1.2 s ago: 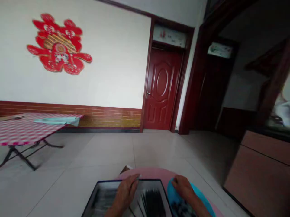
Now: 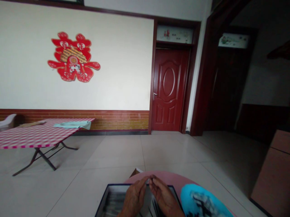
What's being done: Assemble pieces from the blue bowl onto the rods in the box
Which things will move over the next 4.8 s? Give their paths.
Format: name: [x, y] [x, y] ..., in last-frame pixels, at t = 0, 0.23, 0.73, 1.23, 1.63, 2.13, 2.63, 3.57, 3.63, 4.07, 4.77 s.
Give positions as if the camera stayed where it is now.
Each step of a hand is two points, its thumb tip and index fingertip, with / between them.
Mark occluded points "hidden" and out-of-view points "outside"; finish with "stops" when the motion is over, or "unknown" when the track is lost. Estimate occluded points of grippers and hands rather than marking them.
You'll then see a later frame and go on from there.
translucent white pen cap: hidden hidden hidden hidden hidden hidden hidden [152, 177] [152, 178] [149, 181] [147, 185]
right hand: [154, 181]/[153, 176] [153, 181]/[152, 176] [151, 179]/[149, 179] [150, 180]/[149, 182] [164, 174]/[161, 172] [200, 197]/[193, 192] [195, 192]/[190, 188] [153, 179]/[152, 174] [153, 179]/[152, 174] [150, 180]/[149, 176] [148, 180]/[147, 182]

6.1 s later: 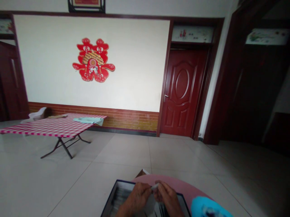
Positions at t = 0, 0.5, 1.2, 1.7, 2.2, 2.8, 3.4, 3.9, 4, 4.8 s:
clear pen barrel: [152, 189] [153, 190] [153, 188] [152, 187] [152, 187] [154, 188] [153, 186] [154, 193] [155, 196] [133, 194]
translucent white pen cap: [156, 186] [157, 189] [157, 187] [156, 187] [157, 185] [157, 187] [160, 185] [158, 194] [158, 197] hidden
left hand: [152, 187]/[153, 199] [153, 191]/[153, 195] [152, 189]/[154, 190] [150, 189]/[153, 188] [150, 190]/[154, 183] [152, 191]/[156, 187] [154, 189]/[156, 190] [152, 195]/[159, 192] [153, 198]/[158, 197] [129, 193]/[129, 196]
right hand: [158, 184]/[155, 185] [159, 184]/[160, 196] [160, 183]/[159, 192] [159, 185]/[156, 183] [158, 184]/[155, 185] [159, 184]/[158, 191] [163, 181]/[159, 186] [162, 193]/[158, 192] [161, 195]/[157, 196] [152, 212]/[147, 213]

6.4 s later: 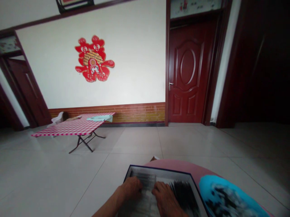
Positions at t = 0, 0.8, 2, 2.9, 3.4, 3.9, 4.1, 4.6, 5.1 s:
clear pen barrel: hidden hidden [150, 159] [152, 164] [158, 169] [161, 170] [164, 173] [163, 173] [166, 170]
thin black pen refill rod: hidden hidden [164, 199] [165, 179] [166, 168] [168, 170] [172, 172] [166, 171] hidden
left hand: [138, 194]/[139, 194] [141, 195]/[144, 194] [151, 161]/[153, 157] [154, 169]/[155, 163] [157, 172]/[159, 168] [160, 175]/[163, 171] [163, 178]/[168, 172] [163, 177]/[165, 171] [160, 175]/[164, 169]
right hand: [160, 200]/[151, 196] [157, 201]/[151, 200] [174, 171]/[169, 168] unknown

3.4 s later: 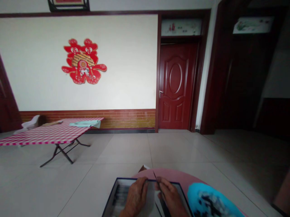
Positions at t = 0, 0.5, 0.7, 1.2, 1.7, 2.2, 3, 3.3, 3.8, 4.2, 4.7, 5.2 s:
clear pen barrel: [148, 180] [151, 182] [153, 185] [153, 185] [156, 182] [153, 182] [151, 184] [152, 184] [154, 184] [153, 188] [153, 190] [154, 187]
thin black pen refill rod: [156, 179] [158, 182] [162, 183] [156, 183] hidden hidden hidden hidden hidden hidden hidden hidden
small black pen piece: hidden hidden hidden hidden hidden hidden hidden hidden [158, 184] [156, 188] [155, 190] hidden
left hand: [146, 184]/[148, 179] [149, 188]/[152, 183] [153, 191]/[157, 184] [153, 190]/[155, 183] [150, 188]/[154, 180] [151, 189]/[153, 181] [152, 192]/[153, 182] [153, 190]/[154, 184] [151, 190]/[154, 183] [153, 191]/[156, 188] [152, 192]/[155, 194] [153, 190]/[155, 191]
right hand: [158, 183]/[156, 182] [163, 180]/[160, 189] [157, 183]/[157, 192] [165, 179]/[162, 179] [167, 187]/[161, 185] [213, 206]/[207, 204] [206, 203]/[200, 203] [190, 186]/[186, 185] [158, 187]/[157, 185] [158, 191]/[155, 189] [157, 193]/[155, 191] [157, 184]/[158, 195]

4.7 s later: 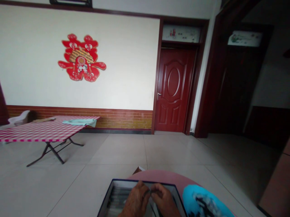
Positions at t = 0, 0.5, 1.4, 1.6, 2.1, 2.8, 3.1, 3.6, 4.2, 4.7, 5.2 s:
clear pen barrel: [149, 191] [151, 189] [151, 191] [151, 190] [151, 192] [150, 193] [151, 192] [144, 186] [138, 183] [140, 178] [144, 183]
left hand: [149, 193]/[151, 195] [149, 191]/[152, 192] [149, 194]/[153, 194] [148, 193]/[152, 194] [149, 194]/[151, 195] [147, 195]/[150, 197] [148, 195]/[151, 197] [146, 188]/[148, 187] [138, 174]/[142, 178] [139, 185]/[142, 176] [142, 187]/[145, 182]
right hand: [154, 194]/[151, 192] [153, 186]/[154, 197] [153, 189]/[152, 198] [154, 188]/[152, 195] [153, 193]/[152, 195] [153, 189]/[153, 200] [154, 188]/[153, 200] [157, 183]/[156, 197] [151, 187]/[147, 202] [166, 212]/[158, 213] outside

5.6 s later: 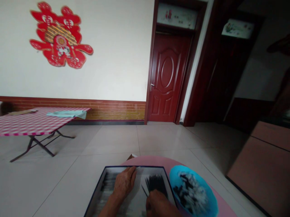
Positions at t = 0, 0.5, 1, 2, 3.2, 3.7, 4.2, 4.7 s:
clear pen barrel: [136, 167] [137, 170] [136, 170] [138, 168] [138, 169] [139, 169] [147, 160] [145, 167]
translucent white pen cap: hidden hidden hidden hidden hidden hidden [158, 162] [152, 163]
left hand: [135, 171]/[137, 168] [136, 173]/[137, 170] [136, 173]/[137, 169] [136, 173]/[139, 167] [137, 174]/[140, 168] [137, 174]/[141, 168] [144, 165]/[149, 158] [143, 170]/[147, 164]
right hand: [153, 211]/[148, 212] [153, 210]/[149, 209] [175, 180]/[170, 181] [183, 185]/[178, 185] [188, 190]/[186, 189] [187, 186]/[187, 188] [158, 164]/[156, 158] [153, 162]/[152, 161]

